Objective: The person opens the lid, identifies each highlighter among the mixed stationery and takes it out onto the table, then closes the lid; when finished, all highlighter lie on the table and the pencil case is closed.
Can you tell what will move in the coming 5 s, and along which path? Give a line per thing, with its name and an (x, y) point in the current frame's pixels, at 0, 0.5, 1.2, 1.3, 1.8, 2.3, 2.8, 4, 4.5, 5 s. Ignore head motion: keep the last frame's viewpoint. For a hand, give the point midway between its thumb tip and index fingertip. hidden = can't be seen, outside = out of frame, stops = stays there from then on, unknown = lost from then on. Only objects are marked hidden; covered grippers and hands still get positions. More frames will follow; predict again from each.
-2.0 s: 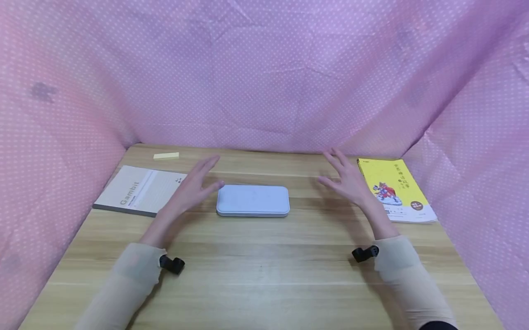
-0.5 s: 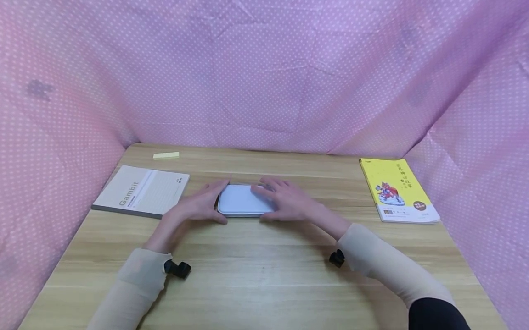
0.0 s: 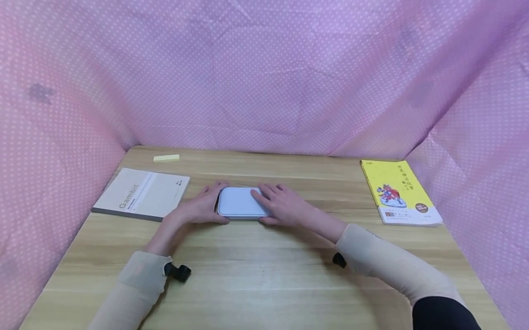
light blue pencil case: (253, 203) (253, 203) (253, 202) (252, 202) (252, 202) (253, 202) (252, 201) (254, 198) (255, 192) (255, 191)
right hand: (252, 207) (254, 207) (254, 207) (254, 207) (254, 207) (254, 207) (254, 205) (261, 184) (271, 164) (280, 160)

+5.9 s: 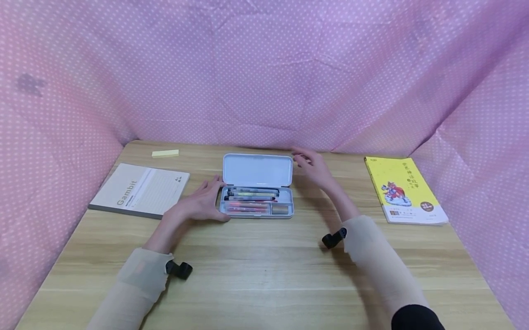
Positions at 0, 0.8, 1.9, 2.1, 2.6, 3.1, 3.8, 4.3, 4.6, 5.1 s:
blue highlighter: hidden hidden hidden hidden hidden (256, 198) (259, 198) (262, 198) (265, 198) (274, 191)
right hand: (292, 152) (262, 177) (250, 199) (252, 200) (256, 200) (261, 200) (263, 199) (266, 200) (268, 200) (279, 195)

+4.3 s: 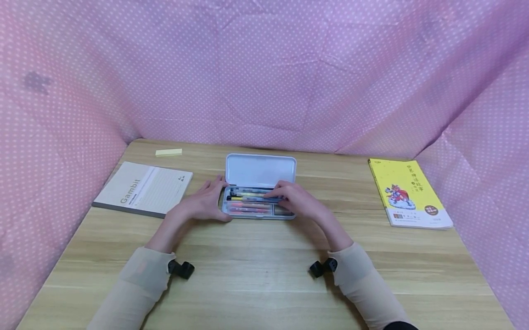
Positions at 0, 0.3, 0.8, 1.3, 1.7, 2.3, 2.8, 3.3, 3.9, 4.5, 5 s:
blue highlighter: (264, 199) (268, 199) (277, 192) (318, 184) (328, 181) (324, 184) stops
right hand: (269, 201) (271, 201) (282, 196) (325, 185) (336, 182) (334, 184) (333, 185) (333, 186) (333, 186) (315, 174) (276, 179)

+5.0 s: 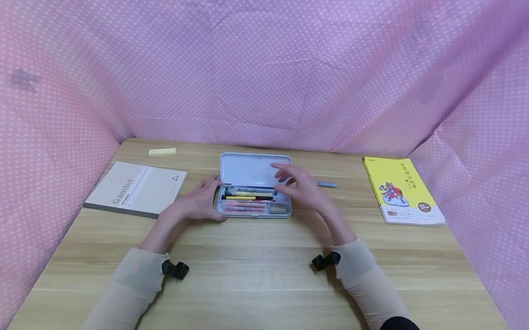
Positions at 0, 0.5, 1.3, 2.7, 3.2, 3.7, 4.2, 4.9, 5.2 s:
pale yellow highlighter: hidden hidden hidden (252, 193) (252, 192) (250, 193) (249, 194) (282, 190) (312, 190)
right hand: (271, 178) (258, 189) (261, 198) (264, 198) (264, 198) (263, 198) (263, 197) (296, 191) (326, 192)

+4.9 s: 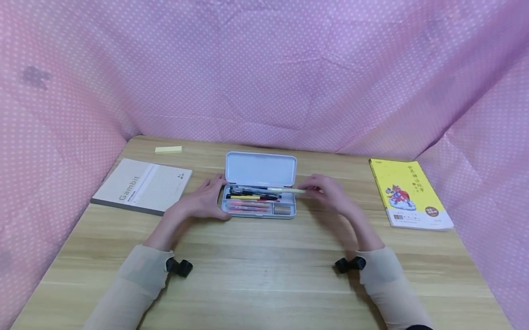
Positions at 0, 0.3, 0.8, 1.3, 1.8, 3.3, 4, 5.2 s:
pale yellow highlighter: (287, 191) (317, 191) (323, 191) (323, 193) (323, 194) (328, 193) stops
gray-blue highlighter: hidden hidden hidden hidden hidden (259, 191) (261, 191) (296, 192)
right hand: (301, 192) (331, 193) (338, 193) (337, 195) (337, 197) (269, 188) (267, 193) (307, 194)

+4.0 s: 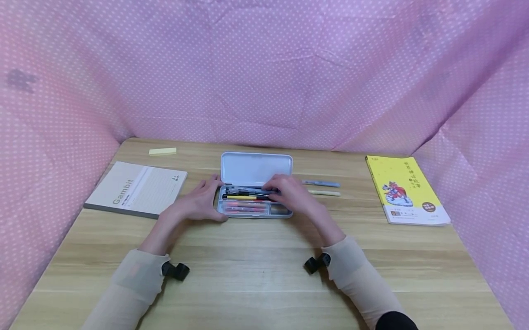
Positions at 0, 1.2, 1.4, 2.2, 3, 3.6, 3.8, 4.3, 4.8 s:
gray-blue highlighter: (257, 191) (292, 191) (312, 193) (319, 200) stops
right hand: (263, 193) (303, 193) (323, 196) (332, 201) (332, 203) (333, 203) (330, 198) (278, 189) (248, 202)

